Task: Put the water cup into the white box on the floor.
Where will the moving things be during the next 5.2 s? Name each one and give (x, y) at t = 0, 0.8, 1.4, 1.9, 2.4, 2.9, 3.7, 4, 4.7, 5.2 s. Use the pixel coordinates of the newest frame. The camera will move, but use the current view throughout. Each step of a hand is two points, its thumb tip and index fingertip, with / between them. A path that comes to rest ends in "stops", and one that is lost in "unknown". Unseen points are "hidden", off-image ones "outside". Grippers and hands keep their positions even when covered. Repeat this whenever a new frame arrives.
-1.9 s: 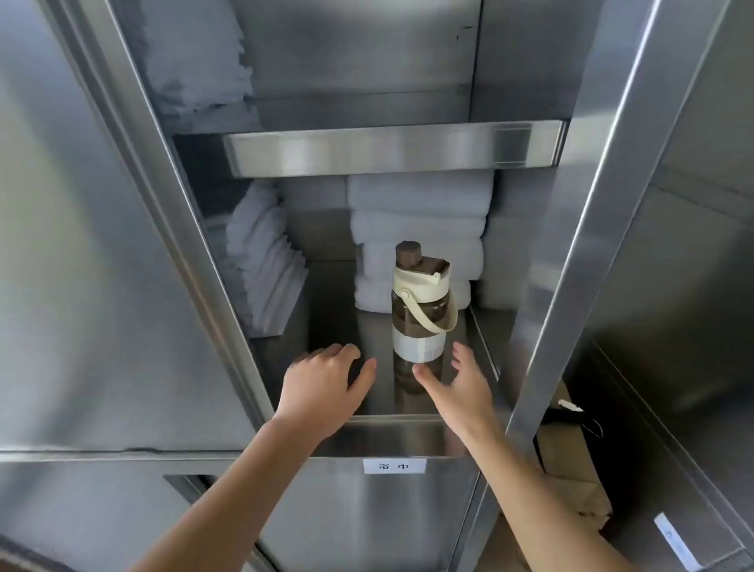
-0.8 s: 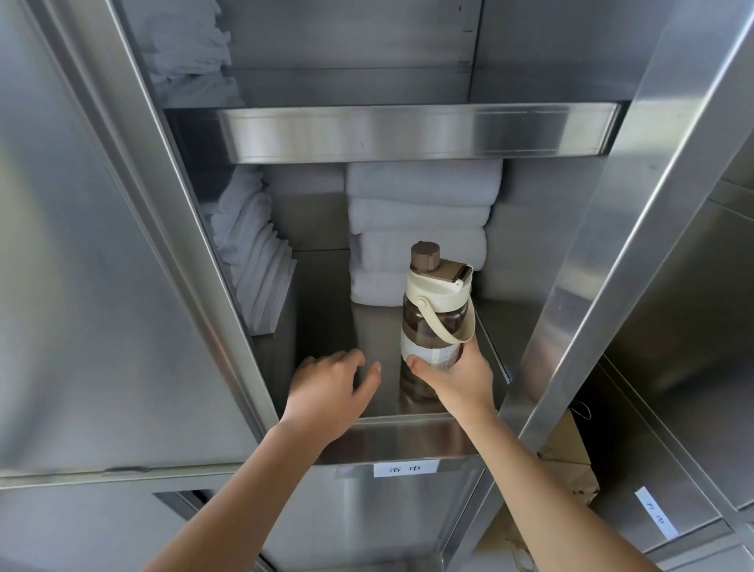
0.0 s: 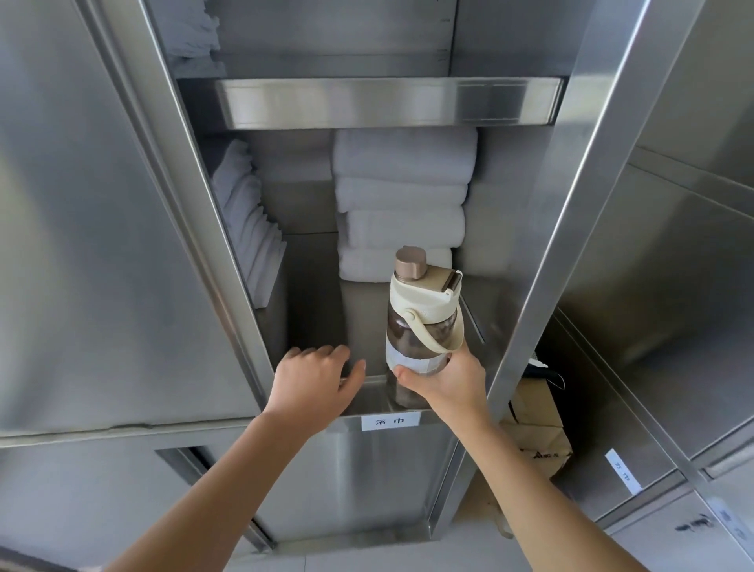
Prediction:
translucent water bottle with cream lid: (422, 330) (486, 382) (174, 553) hidden hidden hidden hidden hidden outside outside
left hand: (358, 359)/(340, 367) (368, 456)/(339, 470) outside unknown
right hand: (396, 368)/(424, 339) (465, 452)/(474, 390) outside/(185, 523) unknown

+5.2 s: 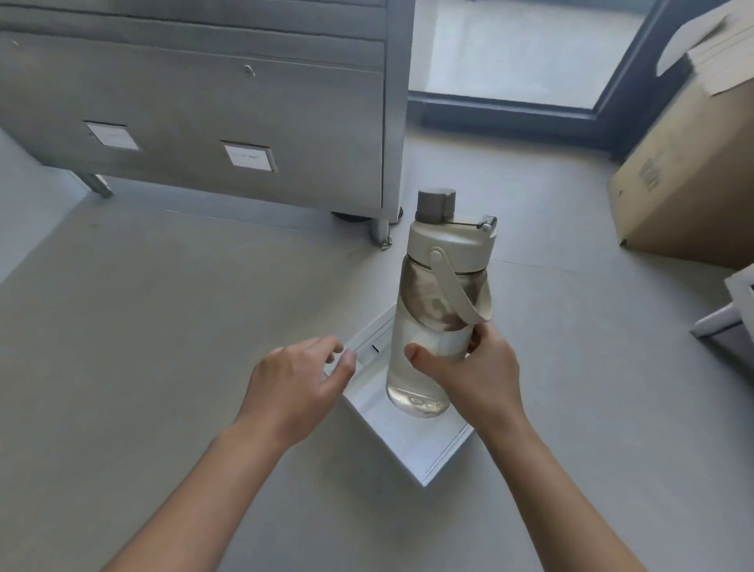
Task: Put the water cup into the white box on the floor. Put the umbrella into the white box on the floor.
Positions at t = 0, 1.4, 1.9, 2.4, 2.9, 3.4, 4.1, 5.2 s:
translucent water bottle with cream lid: (438, 307) (381, 384) (383, 393) (399, 382) (399, 382) (399, 382) (399, 382) hidden
left hand: (349, 350)/(339, 361) (351, 365)/(329, 384) (347, 376)/(333, 375) (359, 354)/(348, 355) (390, 325)/(372, 324) (410, 318)/(389, 318) unknown
right hand: (408, 353)/(440, 326) (368, 404)/(389, 381) (370, 412)/(392, 387) (385, 381)/(407, 364) (422, 332)/(435, 303) (443, 328)/(457, 294) unknown

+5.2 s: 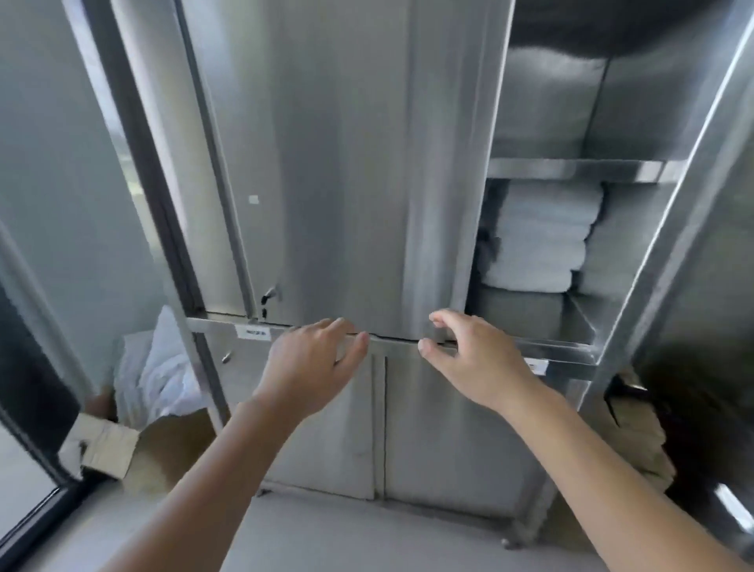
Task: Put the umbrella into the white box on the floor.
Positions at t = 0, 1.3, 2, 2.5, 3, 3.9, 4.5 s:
left hand: (363, 335)/(350, 339) (596, 261)/(574, 263) (532, 224)/(509, 232) (524, 233)/(498, 242) (583, 235)/(548, 245) (542, 336)/(520, 343) (589, 340)/(567, 344)
right hand: (421, 339)/(428, 314) (652, 271)/(661, 246) (566, 225)/(558, 206) (544, 229)/(536, 210) (590, 237)/(572, 216) (573, 320)/(562, 304) (634, 336)/(627, 322)

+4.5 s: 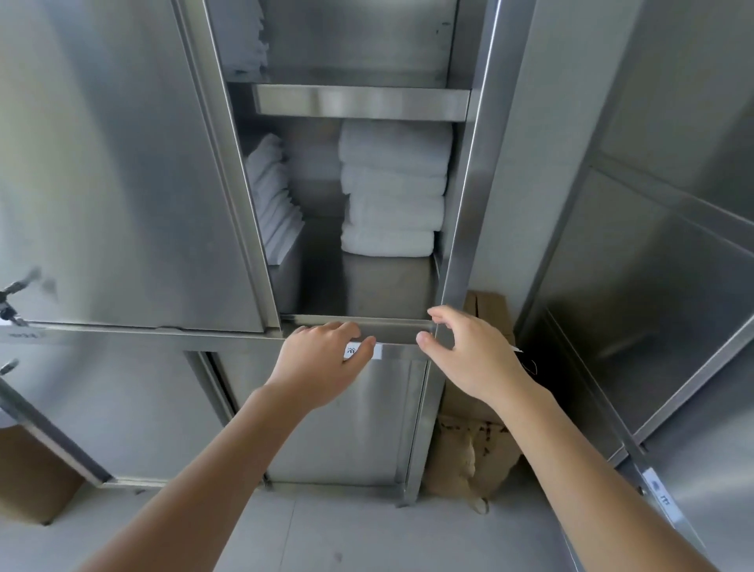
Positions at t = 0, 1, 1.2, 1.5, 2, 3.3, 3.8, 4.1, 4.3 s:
black folded umbrella: (487, 346) (487, 346) (487, 346) (487, 346) (487, 346) (513, 260) (544, 250) (568, 275) (570, 300)
left hand: (369, 338)/(357, 341) (579, 331)/(548, 338) (556, 308)/(532, 313) (535, 295)/(519, 301) (498, 313)/(486, 325) (501, 262)/(490, 274) (522, 250)/(505, 260) (538, 282)/(520, 290) (523, 314)/(499, 320)
right hand: (421, 330)/(428, 307) (632, 351)/(633, 331) (603, 327)/(605, 310) (567, 301)/(569, 290) (507, 317)/(504, 312) (513, 274)/(517, 269) (537, 257)/(544, 251) (564, 285)/(569, 280) (564, 317)/(569, 306)

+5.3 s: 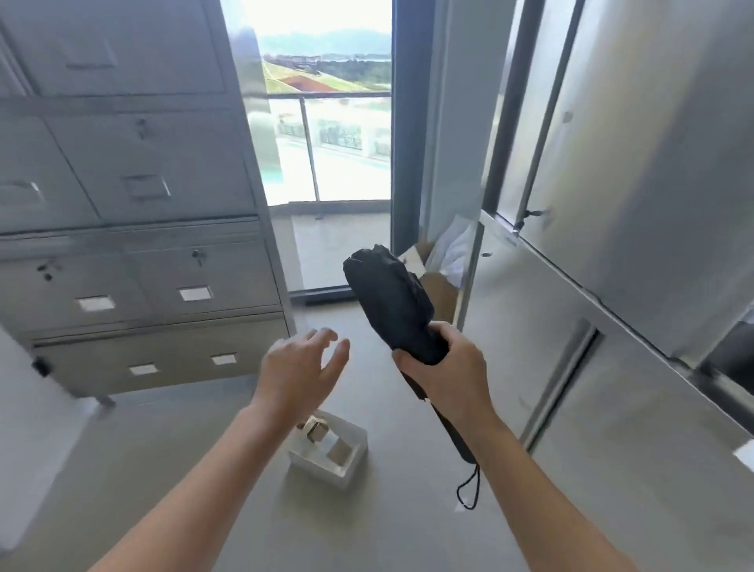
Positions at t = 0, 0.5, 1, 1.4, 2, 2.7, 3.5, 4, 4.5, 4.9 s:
black folded umbrella: (409, 334) (325, 267) (263, 252) (247, 250) (260, 311) (296, 396) (302, 436) (302, 442) (304, 432) (304, 432)
left hand: (344, 340)/(338, 344) (286, 284)/(278, 299) (236, 275)/(231, 289) (222, 272)/(219, 288) (250, 339)/(248, 353) (278, 417)/(277, 430) (295, 456)/(292, 467) (298, 458)/(295, 470) (300, 448)/(298, 461) (294, 411)/(289, 424)
right hand: (396, 354)/(414, 344) (322, 285)/(335, 279) (265, 268)/(272, 264) (248, 265)/(254, 262) (264, 327)/(269, 323) (299, 410)/(304, 406) (304, 447)/(309, 443) (304, 455)/(307, 451) (311, 439)/(313, 432) (310, 409)/(309, 402)

